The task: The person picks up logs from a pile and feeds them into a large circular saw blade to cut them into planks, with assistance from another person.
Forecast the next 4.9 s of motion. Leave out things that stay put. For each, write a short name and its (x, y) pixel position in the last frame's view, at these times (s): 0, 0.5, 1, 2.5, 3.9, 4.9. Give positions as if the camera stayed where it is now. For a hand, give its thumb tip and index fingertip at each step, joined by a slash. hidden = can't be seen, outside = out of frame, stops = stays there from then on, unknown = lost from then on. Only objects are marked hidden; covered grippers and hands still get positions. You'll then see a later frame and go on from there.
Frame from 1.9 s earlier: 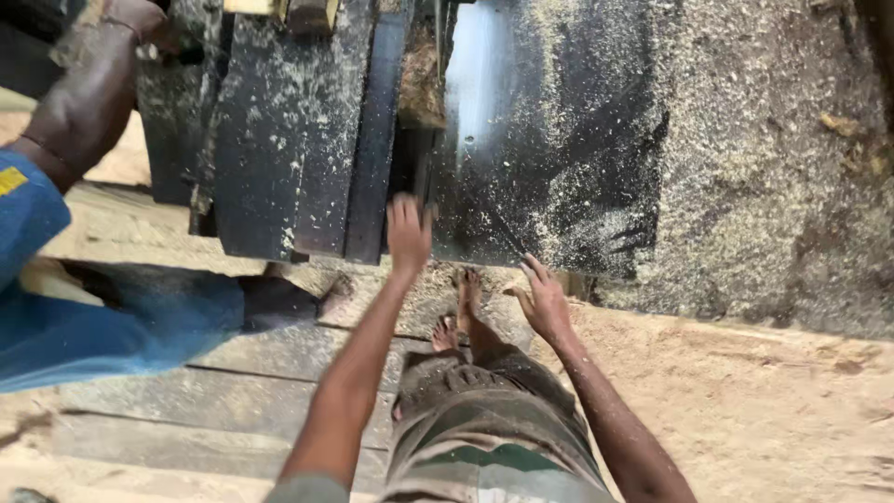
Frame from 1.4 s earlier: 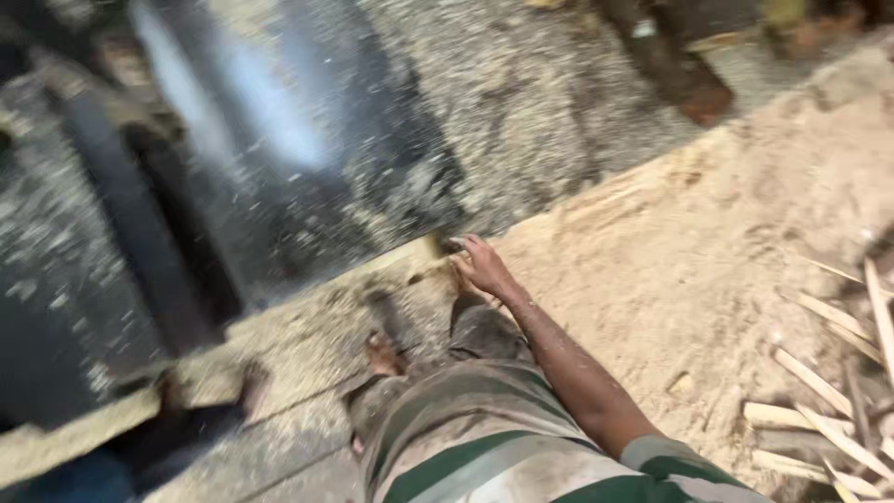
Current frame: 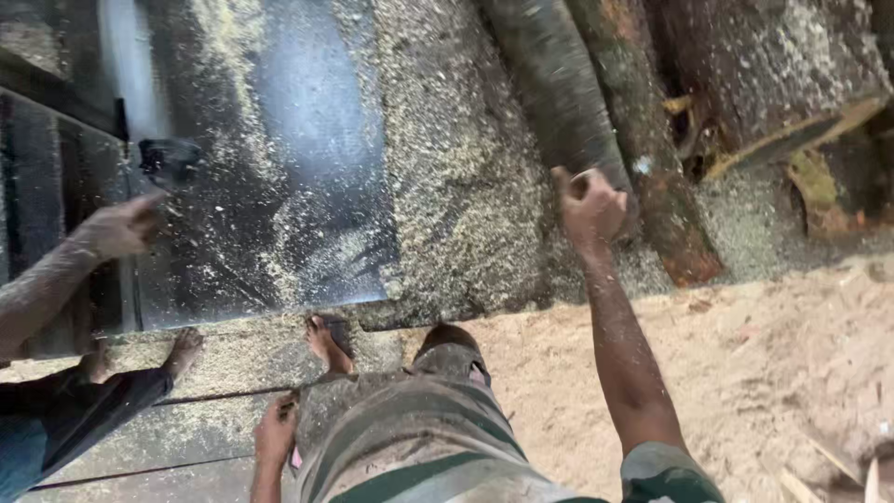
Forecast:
dark bark-covered log: (556, 84) (384, 127) (257, 135) (176, 303) (111, 170) (134, 45)
left hand: (302, 403)/(295, 397) (315, 404)/(308, 396) (358, 301)/(287, 291) outside/(205, 478) (168, 353)/(172, 323) (179, 140)/(150, 160)
right hand: (569, 171)/(597, 180) (395, 210)/(442, 173) (328, 277)/(362, 230) (214, 483)/(254, 434) (130, 316)/(186, 263) (143, 99)/(198, 75)

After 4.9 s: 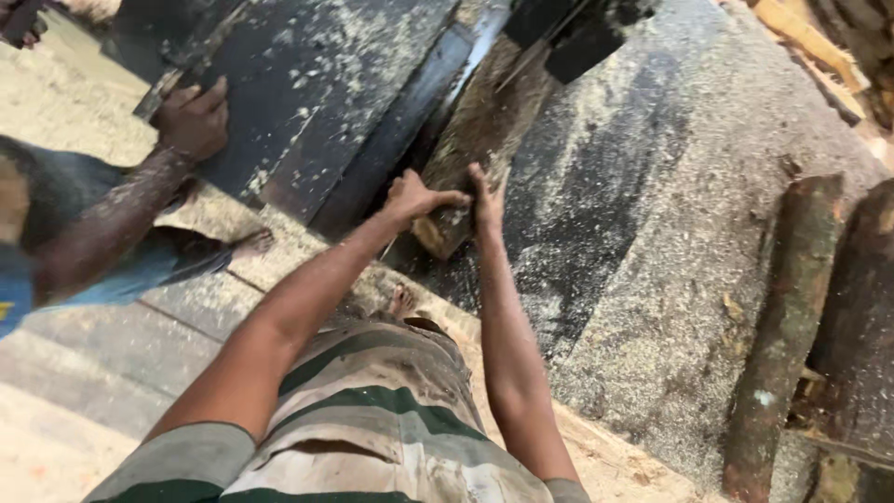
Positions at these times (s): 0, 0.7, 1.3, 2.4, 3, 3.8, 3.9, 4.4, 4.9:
dark bark-covered log: (492, 119) (502, 114) (518, 108) (495, 224) (401, 307) (361, 271) (366, 259) (356, 257) (368, 242)
half log with a pale yellow sawn face: hidden hidden hidden (528, 236) (508, 303) stops
left hand: (462, 200)/(409, 176) (494, 190)/(469, 208) (435, 285)/(422, 277) (300, 396)/(292, 377) (284, 446)/(300, 432) (277, 394)/(285, 402) (287, 372)/(289, 379) (294, 391)/(271, 344) (290, 351)/(310, 317)
right hand: (479, 169)/(500, 157) (500, 190)/(512, 183) (540, 128)/(548, 134) (425, 276)/(472, 260) (296, 435)/(346, 410) (297, 422)/(328, 367) (301, 401)/(330, 346) (309, 384)/(337, 338) (314, 371)/(338, 328)

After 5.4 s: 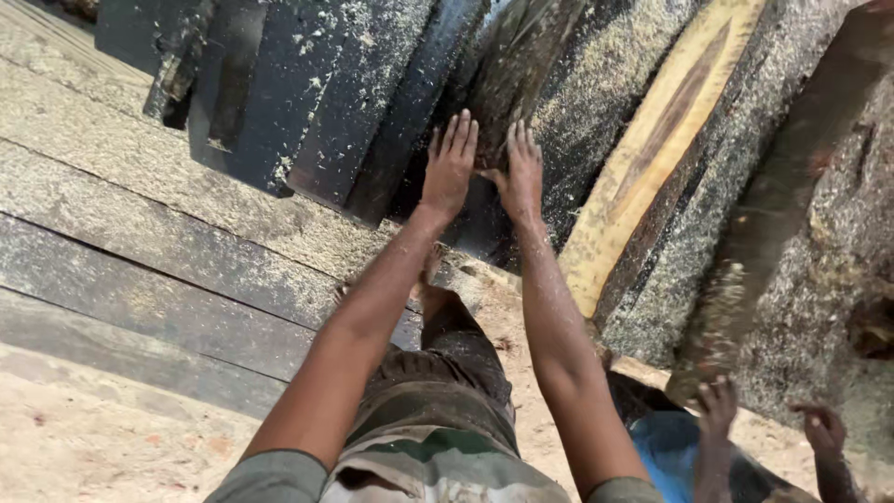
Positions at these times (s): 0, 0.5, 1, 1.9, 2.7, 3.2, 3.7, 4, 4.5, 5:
dark bark-covered log: (524, 63) outside (495, 79) (396, 219) (459, 126) (477, 86) hidden hidden hidden hidden
half log with a pale yellow sawn face: (659, 154) (659, 154) (659, 154) (659, 154) (659, 154) (605, 220) (613, 220) (527, 236) (395, 270) (441, 174)
left hand: (472, 157)/(473, 115) (389, 322)/(381, 304) (371, 333)/(363, 319) (314, 374)/(323, 382) (387, 263)/(398, 274) (427, 194)/(423, 185) (567, 338)/(548, 291) (437, 331)/(435, 308) (342, 430)/(315, 362) (376, 348)/(345, 282)
right hand: (488, 175)/(515, 127) (555, 62)/(576, 46) (550, 170)/(559, 156) (332, 336)/(374, 315) (463, 357)/(466, 333) (577, 271)/(622, 264) (592, 255)/(594, 240) (454, 316)/(523, 307) (370, 357)/(387, 336) (407, 270)/(450, 254)

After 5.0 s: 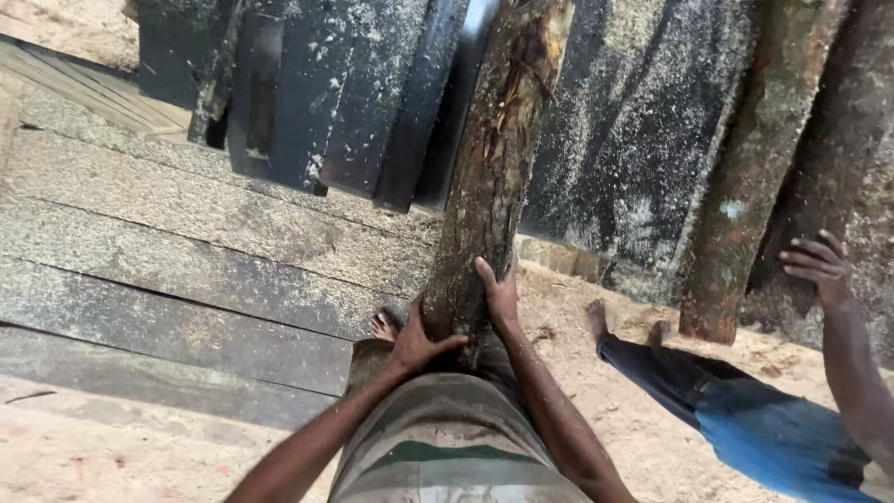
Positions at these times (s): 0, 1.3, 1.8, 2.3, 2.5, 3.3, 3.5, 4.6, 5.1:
half log with a pale yellow sawn face: (496, 168) (542, 63) (555, 27) (550, 62) (548, 76) (538, 143) (513, 185) (475, 104) (504, 48)
long dark metal saw guide bar: (423, 91) (423, 91) (423, 91) (433, 89) (451, 93) (380, 132) stops
left hand: (463, 344)/(419, 293) (520, 190)/(482, 206) (535, 111)/(515, 114) (407, 206)/(400, 213) (404, 234)/(385, 217) (467, 287)/(449, 280) (464, 320)/(440, 311) (462, 292)/(417, 217) (502, 181)/(462, 99)
right hand: (480, 263)/(513, 248) (541, 160)/(554, 155) (580, 36)/(599, 39) outside (423, 143)/(458, 112) (505, 177)/(579, 157) (470, 240)/(545, 225) (418, 204)/(486, 194) (459, 93)/(525, 94)

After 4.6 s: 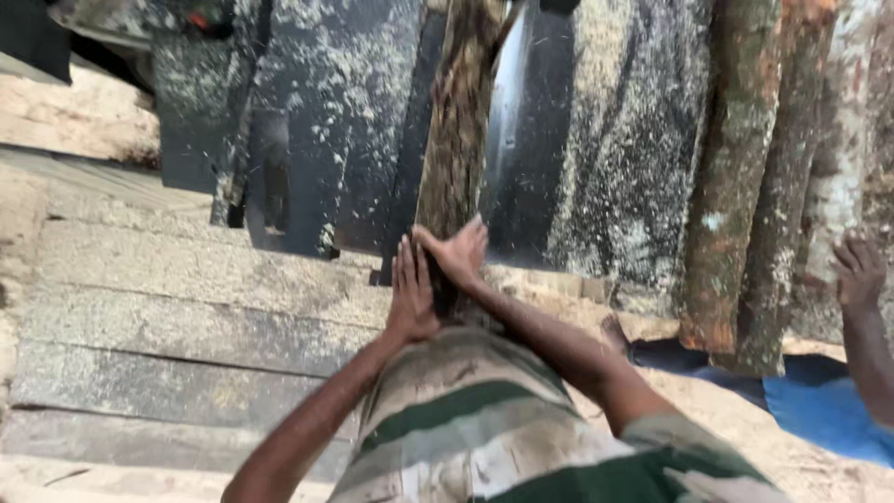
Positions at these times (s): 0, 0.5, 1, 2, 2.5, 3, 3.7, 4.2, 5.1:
half log with a pale yellow sawn face: (458, 133) (482, 79) (489, 72) (479, 38) hidden hidden hidden hidden hidden
slim log with lichen spots and an orange end: (733, 161) (733, 161) (733, 161) (733, 161) (797, 186) (641, 208) (427, 360) (391, 353) (444, 208)
left hand: (467, 311)/(415, 243) (494, 201)/(447, 130) (455, 219)/(452, 197) (476, 170)/(468, 150) (561, 337)/(545, 325) (592, 335)/(560, 318) outside/(442, 460) (438, 484)/(410, 423) (462, 378)/(431, 336)
right hand: (417, 232)/(483, 215) (446, 125)/(510, 118) (451, 181)/(500, 171) (705, 273)/(752, 269) (638, 265)/(700, 258) (555, 271)/(610, 235) (426, 447)/(465, 401) (407, 417)/(443, 381) (430, 309)/(467, 272)

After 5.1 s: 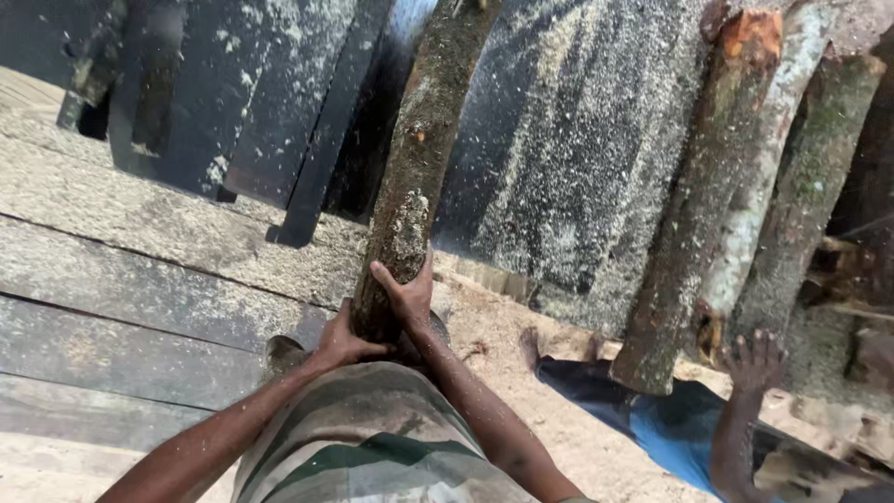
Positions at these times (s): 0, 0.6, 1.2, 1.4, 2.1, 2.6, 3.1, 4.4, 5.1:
slim log with lichen spots and an orange end: (422, 154) (449, 85) (483, 47) (486, 33) (504, 25) (510, 21) outside (459, 257) (404, 271)
left hand: (387, 348)/(361, 301) (422, 266)/(383, 217) (465, 183)/(415, 143) (469, 177)/(415, 137) (502, 108)/(447, 82) (380, 298)/(372, 290) (334, 405)/(330, 411) (408, 436)/(383, 375) (363, 476)/(341, 419)
right hand: (373, 266)/(418, 238) (415, 167)/(452, 143) (458, 81)/(498, 70) (461, 72)/(492, 59) (494, 104)/(493, 106) (526, 54)/(542, 42) (526, 53)/(555, 46) (411, 354)/(466, 326) (356, 400)/(379, 376)

